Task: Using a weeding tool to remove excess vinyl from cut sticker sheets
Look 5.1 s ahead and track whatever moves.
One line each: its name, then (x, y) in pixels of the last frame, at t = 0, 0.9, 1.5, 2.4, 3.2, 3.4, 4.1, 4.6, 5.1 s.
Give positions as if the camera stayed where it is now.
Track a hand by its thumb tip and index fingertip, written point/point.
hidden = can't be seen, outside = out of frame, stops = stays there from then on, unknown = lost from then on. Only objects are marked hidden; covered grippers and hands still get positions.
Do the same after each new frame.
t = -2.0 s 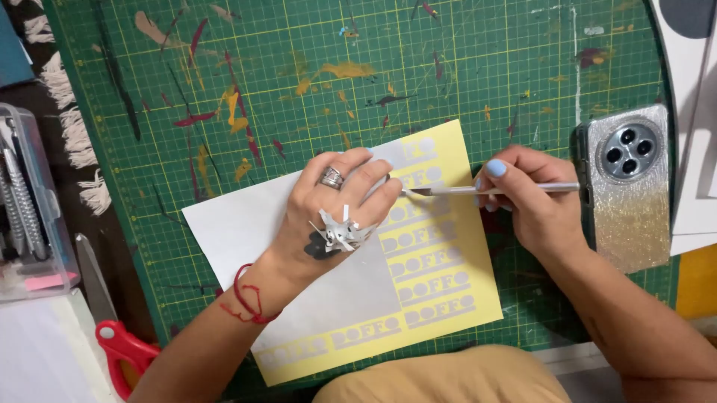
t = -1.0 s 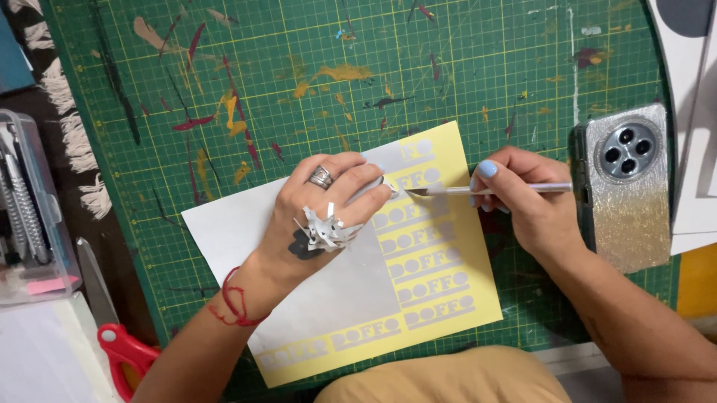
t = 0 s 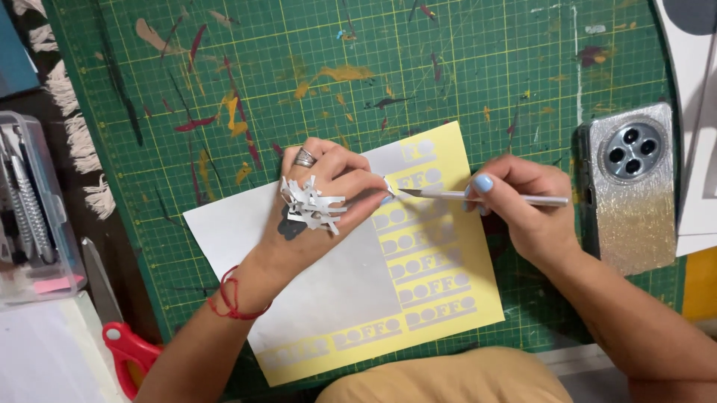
silver craft knife: (484, 197) (478, 199) (478, 197) (473, 211) (468, 211) (462, 210) (459, 211) (455, 210) (453, 210)
strip of excess silver vinyl: (390, 187) (388, 187) (384, 192) (373, 191) (375, 191) (374, 190) (367, 190) (357, 188) (342, 183)
left hand: (382, 186)/(382, 194) (376, 184)/(384, 191) (366, 184)/(374, 188) (355, 183)/(369, 180) (364, 189)/(370, 185) (360, 186)/(367, 187) (353, 187)/(359, 183) (342, 189)/(352, 179) (334, 185)/(335, 174)
right hand: (479, 177)/(471, 197) (472, 182)/(464, 202) (472, 179)/(462, 200) (467, 200)/(458, 210) (466, 192)/(461, 213) (462, 194)/(454, 212) (459, 196)/(451, 213) (452, 199)/(446, 213) (452, 198)/(446, 214)

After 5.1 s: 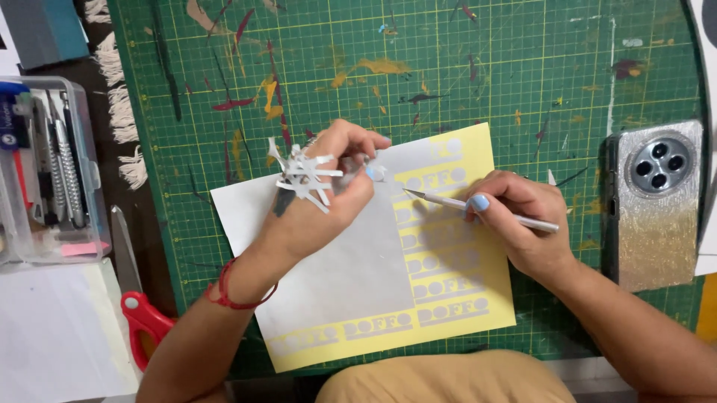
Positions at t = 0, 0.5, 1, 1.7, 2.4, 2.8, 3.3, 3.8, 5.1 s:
silver craft knife: (479, 208) (494, 194) (478, 186) (474, 186) (478, 189) (474, 189) stops
strip of excess silver vinyl: (375, 171) (353, 161) (365, 171) (379, 182) (385, 186) (383, 182) (378, 187) (383, 186) (373, 172)
left hand: (367, 173)/(370, 162) (357, 160)/(383, 104) (378, 162)/(339, 187) (367, 179)/(371, 183) (368, 176)/(371, 188) (365, 175)/(369, 184) (351, 163)/(318, 173) (358, 174)/(338, 181) (371, 170)/(380, 171)
right hand: (480, 197)/(472, 212) (501, 176)/(491, 191) (481, 158)/(476, 185) (473, 160)/(467, 183) (479, 161)/(471, 187) (472, 164)/(467, 189) (472, 164)/(465, 188) stops

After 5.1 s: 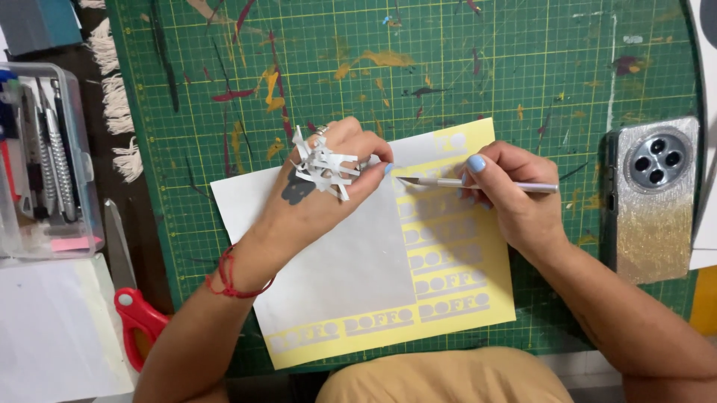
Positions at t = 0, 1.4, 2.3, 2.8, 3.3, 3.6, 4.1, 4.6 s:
silver craft knife: (477, 184) (578, 162) (531, 159) (528, 157) (527, 156) (526, 155) stops
strip of excess silver vinyl: (379, 163) (337, 143) (362, 146) hidden hidden hidden hidden hidden
left hand: (376, 162)/(386, 163) (374, 140)/(351, 151) (352, 141)/(389, 126) (395, 164)/(387, 168) (383, 157)/(413, 153) (383, 160)/(414, 154) (388, 159)/(417, 153) (379, 160)/(418, 151)
right hand: (475, 159)/(466, 184) (598, 126)/(583, 168) (544, 122)/(524, 153) (539, 119)/(521, 151) (534, 119)/(520, 153) (534, 119)/(520, 152) (531, 117)/(517, 149) (526, 117)/(516, 149)

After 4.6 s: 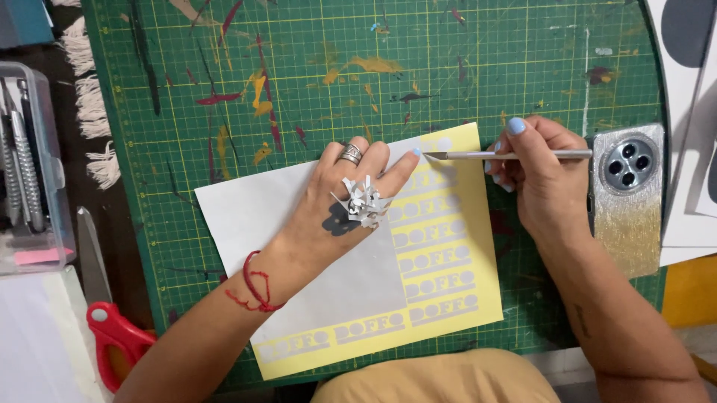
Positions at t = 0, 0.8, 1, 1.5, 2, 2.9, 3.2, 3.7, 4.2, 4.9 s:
silver craft knife: (507, 154) (507, 156) (506, 156) (507, 154) (506, 156) (498, 160) (494, 164) (491, 166) stops
strip of excess silver vinyl: hidden hidden hidden (420, 156) (424, 155) (411, 149) (408, 146) stops
left hand: (370, 164)/(408, 154) (378, 167)/(412, 152) (378, 166)/(412, 151) (413, 161)/(409, 152) (421, 157)/(408, 156) (406, 147)/(404, 150) (401, 146)/(399, 147) (398, 146)/(398, 148) stops
right hand: (511, 121)/(501, 153) (509, 124)/(501, 153) (509, 124)/(500, 152) (510, 123)/(500, 152) (509, 125)/(497, 150) (498, 132)/(489, 156) (487, 138)/(479, 159) (488, 140)/(480, 160) (490, 138)/(480, 162) (482, 141)/(474, 161)

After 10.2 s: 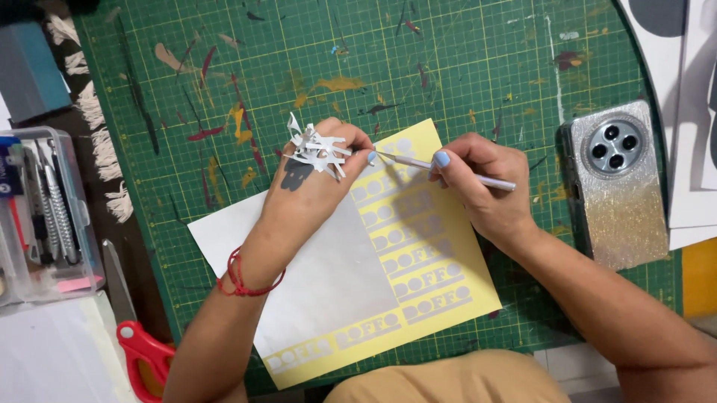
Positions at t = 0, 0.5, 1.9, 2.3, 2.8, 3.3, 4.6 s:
silver craft knife: (446, 170) (446, 170) (446, 169) (448, 168) (447, 169) (438, 175) (419, 199)
left hand: (368, 152)/(366, 156) (365, 147)/(365, 153) (361, 156)/(365, 155) (360, 159)/(360, 159) (352, 158)/(354, 162) (354, 164)/(357, 163) (355, 151)/(353, 163)
right hand: (440, 152)/(435, 168) (439, 151)/(433, 167) (442, 149)/(436, 168) (441, 149)/(436, 167) (440, 148)/(435, 166) (432, 161)/(429, 173) (404, 208)/(406, 201)

